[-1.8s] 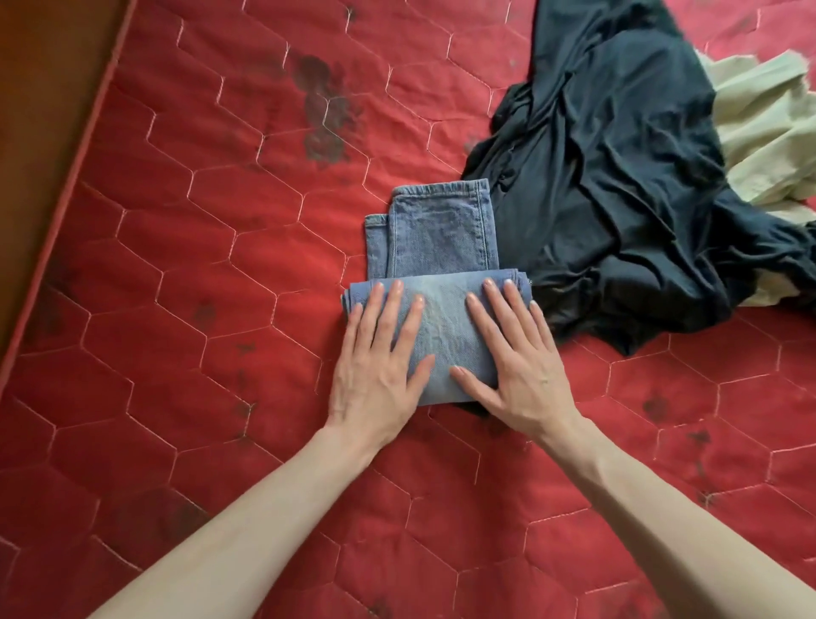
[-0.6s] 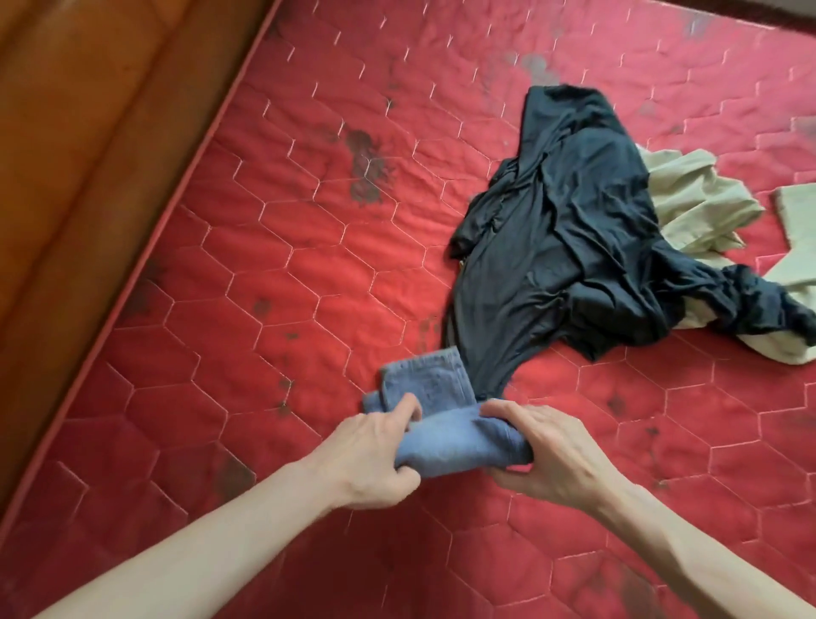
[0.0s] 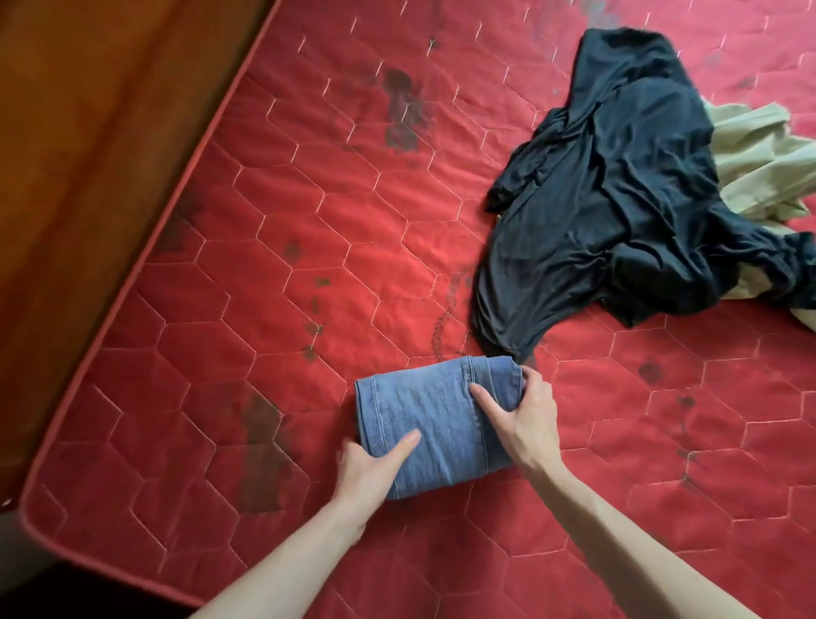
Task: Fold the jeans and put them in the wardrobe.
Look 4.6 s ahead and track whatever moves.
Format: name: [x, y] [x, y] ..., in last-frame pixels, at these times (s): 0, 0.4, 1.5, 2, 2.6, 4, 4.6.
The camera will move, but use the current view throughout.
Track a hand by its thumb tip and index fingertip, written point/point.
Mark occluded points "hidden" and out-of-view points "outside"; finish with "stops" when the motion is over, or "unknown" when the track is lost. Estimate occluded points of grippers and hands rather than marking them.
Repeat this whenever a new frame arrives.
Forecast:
left hand: [421, 431]/[382, 440] [417, 435]/[388, 423] unknown
right hand: [473, 388]/[512, 370] [483, 392]/[498, 400] unknown

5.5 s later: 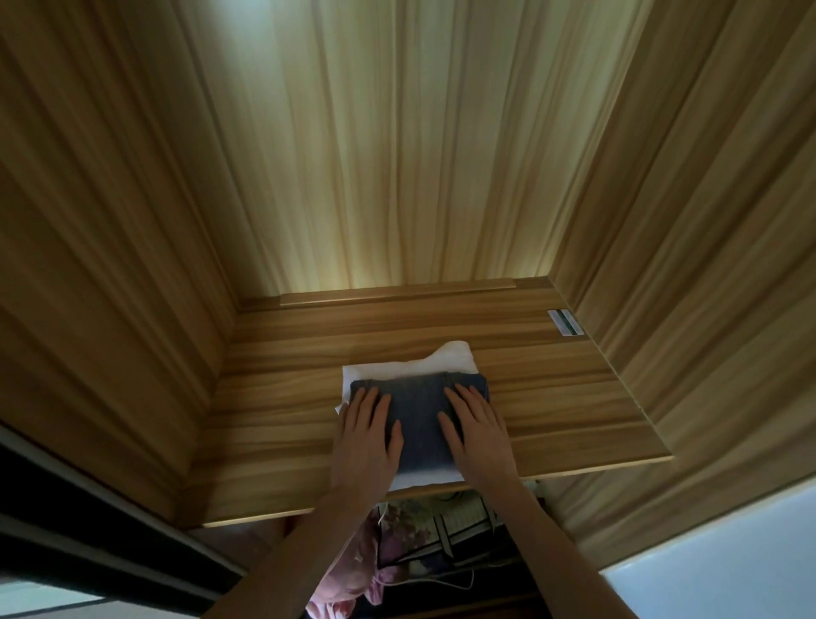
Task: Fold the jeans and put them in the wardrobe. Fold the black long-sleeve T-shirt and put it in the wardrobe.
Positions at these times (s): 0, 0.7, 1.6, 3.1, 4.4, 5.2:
blue jeans: [421, 421] [432, 471] hidden hidden hidden hidden
left hand: [395, 421]/[386, 402] [267, 582]/[238, 534] unknown
right hand: [444, 412]/[449, 391] [383, 520]/[397, 452] unknown

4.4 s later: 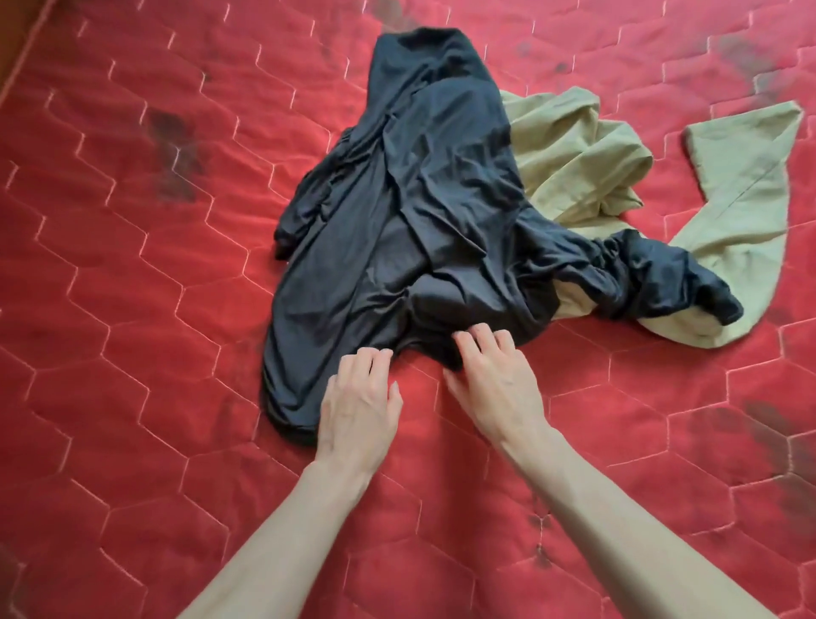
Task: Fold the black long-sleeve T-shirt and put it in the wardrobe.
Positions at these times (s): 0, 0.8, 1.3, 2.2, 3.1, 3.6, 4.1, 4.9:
left hand: [391, 388]/[386, 358] [350, 470]/[349, 461] unknown
right hand: [451, 375]/[463, 348] [593, 442]/[597, 436] unknown

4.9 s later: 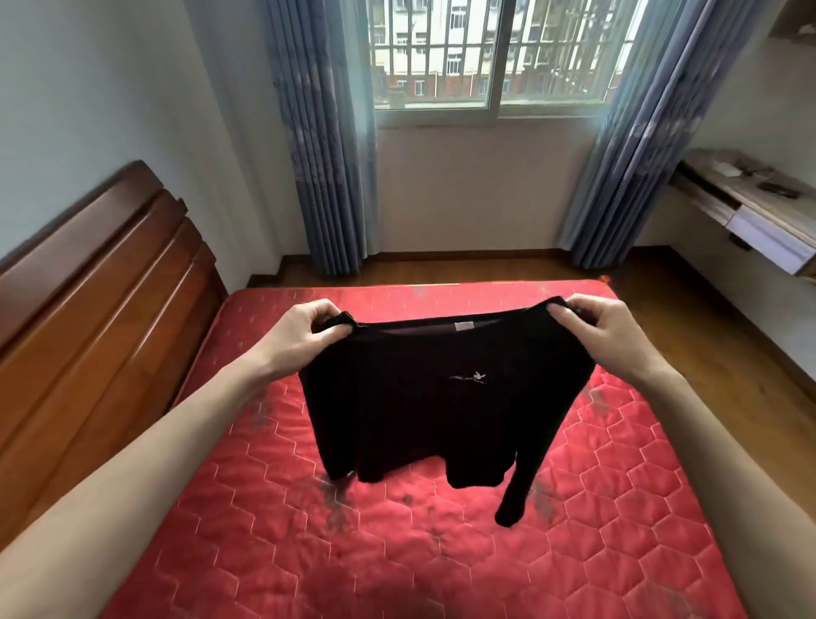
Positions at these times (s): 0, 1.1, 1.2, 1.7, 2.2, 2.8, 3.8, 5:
black long-sleeve T-shirt: [440, 402] [561, 574] [540, 563] [500, 519] [491, 518] [502, 536] [515, 551] [540, 521]
left hand: [350, 329]/[347, 332] [458, 462]/[444, 478] [447, 464]/[446, 475] [440, 427]/[435, 430] [436, 422]/[431, 424] [471, 450]/[466, 437] [556, 482]/[567, 475] [623, 485]/[608, 481]
right hand: [550, 307]/[555, 330] [619, 467]/[628, 481] [600, 463]/[604, 473] [537, 430]/[541, 434] [520, 425]/[525, 429] [578, 499]/[585, 508] [612, 550]/[625, 551] [678, 524]/[688, 528]

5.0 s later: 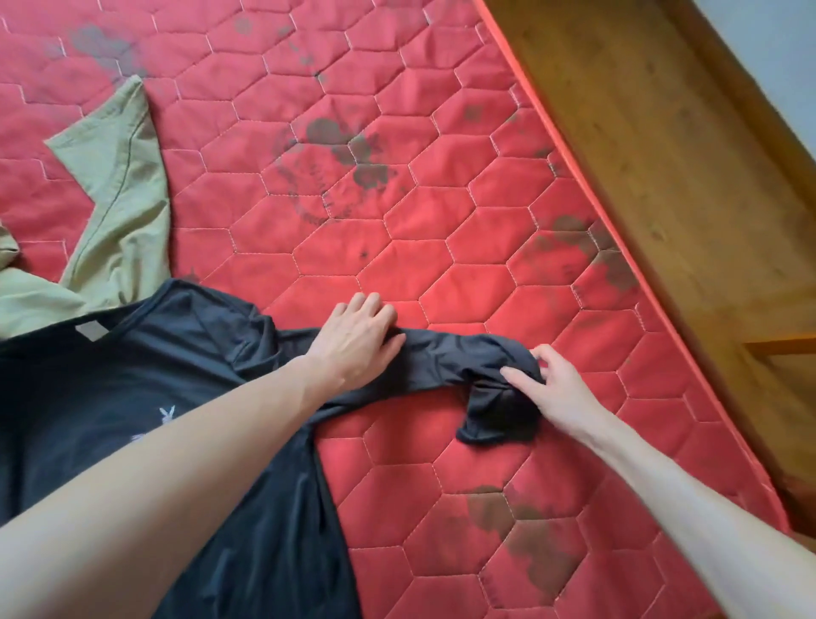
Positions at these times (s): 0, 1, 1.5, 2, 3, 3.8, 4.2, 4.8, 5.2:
black long-sleeve T-shirt: [179, 523] [233, 479] [221, 485] [152, 532] [79, 577] [174, 529] [121, 549] [170, 538] [94, 571]
left hand: [401, 336]/[381, 330] [450, 274]/[445, 272] [391, 298]/[386, 303] [318, 333]/[311, 338] outside/[4, 484] outside outside outside outside
right hand: [501, 374]/[517, 375] [594, 279]/[601, 272] [611, 293]/[613, 289] [591, 310]/[604, 313] [194, 392]/[180, 375] [302, 308]/[298, 298] [284, 336]/[274, 322] [59, 476]/[32, 449] outside/[7, 450]

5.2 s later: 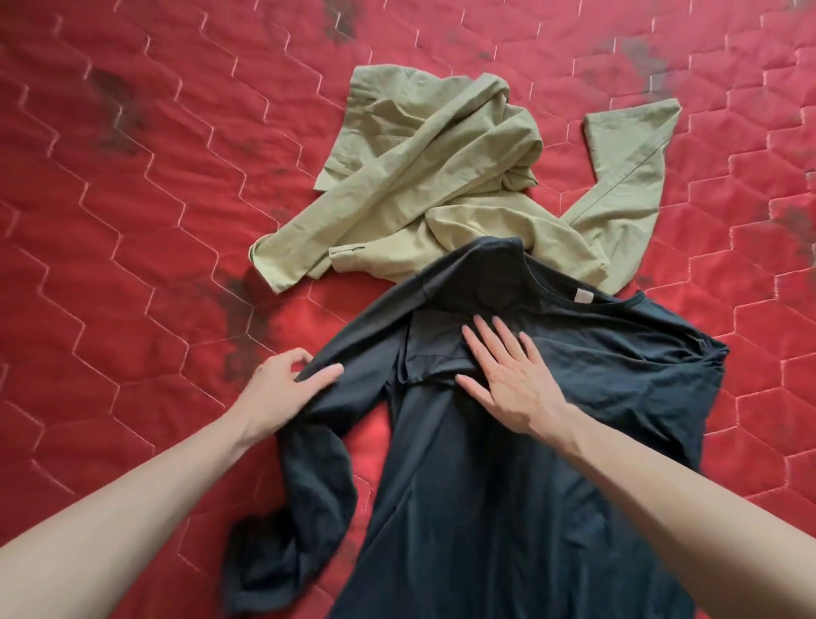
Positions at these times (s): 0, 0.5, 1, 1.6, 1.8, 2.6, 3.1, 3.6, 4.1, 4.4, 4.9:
black long-sleeve T-shirt: [529, 466] [509, 474] [481, 465] [466, 467] [458, 475] [546, 471] [554, 468] [549, 465] [530, 486] [528, 493] [540, 518]
left hand: [341, 372]/[324, 381] [284, 382]/[270, 385] [241, 459]/[241, 451] [143, 409]/[138, 415] [143, 392]/[147, 395] [439, 329]/[434, 313] [438, 330]/[429, 316] [443, 316]/[438, 302] [408, 417]/[394, 432] [407, 530]/[389, 549] outside
right hand: [462, 375]/[469, 327] [337, 334]/[308, 292] [329, 290]/[328, 287] [305, 328]/[293, 294] [236, 403]/[219, 331] [601, 372]/[599, 353] [671, 398]/[665, 402] [684, 396]/[681, 409] [655, 534]/[695, 533] outside outside

